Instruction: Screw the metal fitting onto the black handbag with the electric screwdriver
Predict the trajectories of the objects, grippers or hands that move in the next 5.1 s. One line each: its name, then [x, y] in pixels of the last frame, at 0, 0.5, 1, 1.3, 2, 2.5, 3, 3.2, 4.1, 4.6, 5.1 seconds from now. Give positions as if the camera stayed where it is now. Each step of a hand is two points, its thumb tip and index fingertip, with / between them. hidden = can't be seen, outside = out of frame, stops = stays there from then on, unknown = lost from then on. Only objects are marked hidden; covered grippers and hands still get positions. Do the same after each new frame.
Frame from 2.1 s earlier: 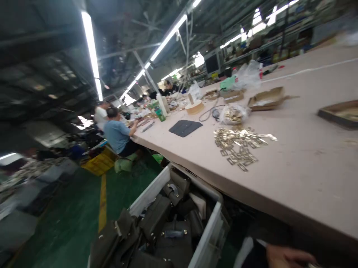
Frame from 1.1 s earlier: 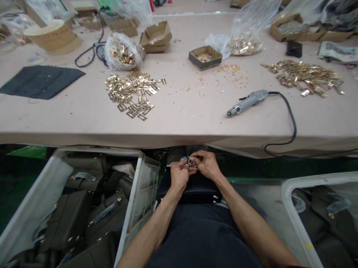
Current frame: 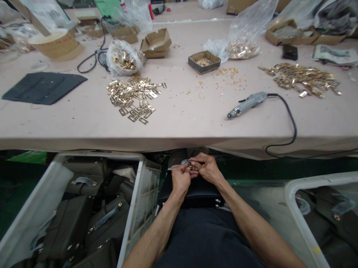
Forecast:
gold metal fitting: [191, 165] [191, 166] [191, 165] [192, 166] [193, 167] [194, 167] [192, 167] [192, 167] [188, 172] [184, 169] [185, 168]
right hand: [193, 162]/[190, 160] [193, 162]/[191, 162] [192, 161]/[192, 161] [193, 161]/[192, 161] [195, 163]/[193, 162] [196, 165]/[193, 163] [195, 167]/[192, 163] [195, 166]/[192, 163] [191, 167]/[187, 167] [248, 104]/[252, 107] [248, 95]/[257, 96]

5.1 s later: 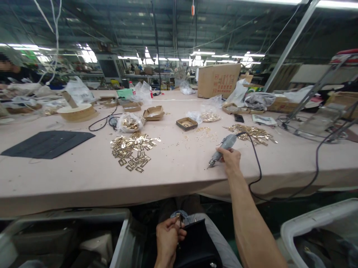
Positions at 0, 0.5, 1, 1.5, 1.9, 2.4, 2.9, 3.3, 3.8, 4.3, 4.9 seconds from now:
grey corded electric screwdriver: [223, 150] [221, 141] [213, 140] [212, 139] [211, 139] [212, 139] [212, 139] [213, 139] [215, 138] [231, 161] [207, 196]
black handbag: [192, 246] [195, 245] [195, 239] [197, 237] [197, 238] [197, 238] [197, 239] [197, 239] [196, 239] [192, 248] [190, 254]
left hand: [182, 218]/[182, 221] [185, 219]/[184, 222] [186, 215]/[185, 220] [187, 213]/[186, 219] [187, 214]/[186, 219] [187, 215]/[186, 218] [187, 214]/[186, 218] [187, 215]/[186, 219] [186, 215]/[186, 220] [189, 218]/[189, 222] [187, 218]/[188, 223]
right hand: [217, 147]/[223, 147] [217, 135]/[219, 135] [211, 132]/[213, 133] stops

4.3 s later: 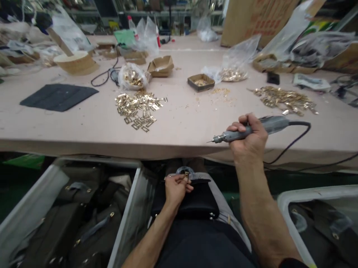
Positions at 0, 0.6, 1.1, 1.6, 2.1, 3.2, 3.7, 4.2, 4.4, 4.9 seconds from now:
grey corded electric screwdriver: [251, 130] [212, 163] [206, 164] [191, 165] [199, 160] [229, 104] stops
black handbag: [189, 199] [187, 203] [186, 204] [186, 202] [190, 196] [192, 188] stops
left hand: [190, 177]/[189, 180] [188, 177]/[188, 181] [187, 178]/[187, 181] [186, 181]/[187, 184] [187, 177]/[186, 181] [185, 171]/[183, 174] stops
right hand: [248, 115]/[247, 121] [200, 154]/[201, 157] [193, 157]/[193, 159] [176, 167]/[179, 168] [186, 159]/[188, 159] [230, 92]/[231, 98] unknown

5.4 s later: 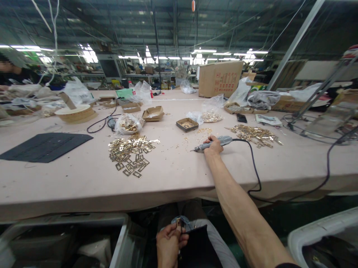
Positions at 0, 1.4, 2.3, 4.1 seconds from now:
grey corded electric screwdriver: [214, 143] [205, 207] [191, 217] [238, 157]
black handbag: [192, 248] [190, 267] outside [192, 255]
left hand: [183, 223]/[181, 227] [182, 230]/[183, 224] [181, 232]/[183, 228] [187, 222]/[185, 224]
right hand: [211, 136]/[215, 140] [193, 200]/[195, 200] [177, 216]/[178, 217] [238, 155]/[244, 161]

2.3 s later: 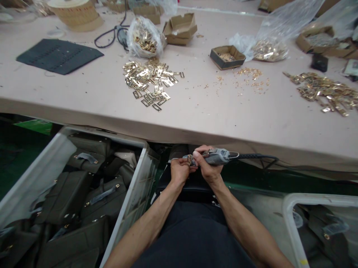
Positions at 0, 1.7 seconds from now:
grey corded electric screwdriver: [211, 157] [292, 114]
black handbag: [191, 187] [200, 181]
left hand: [193, 165]/[195, 162] [201, 160]/[197, 160]
right hand: [196, 152]/[197, 153] [296, 111]/[298, 120]

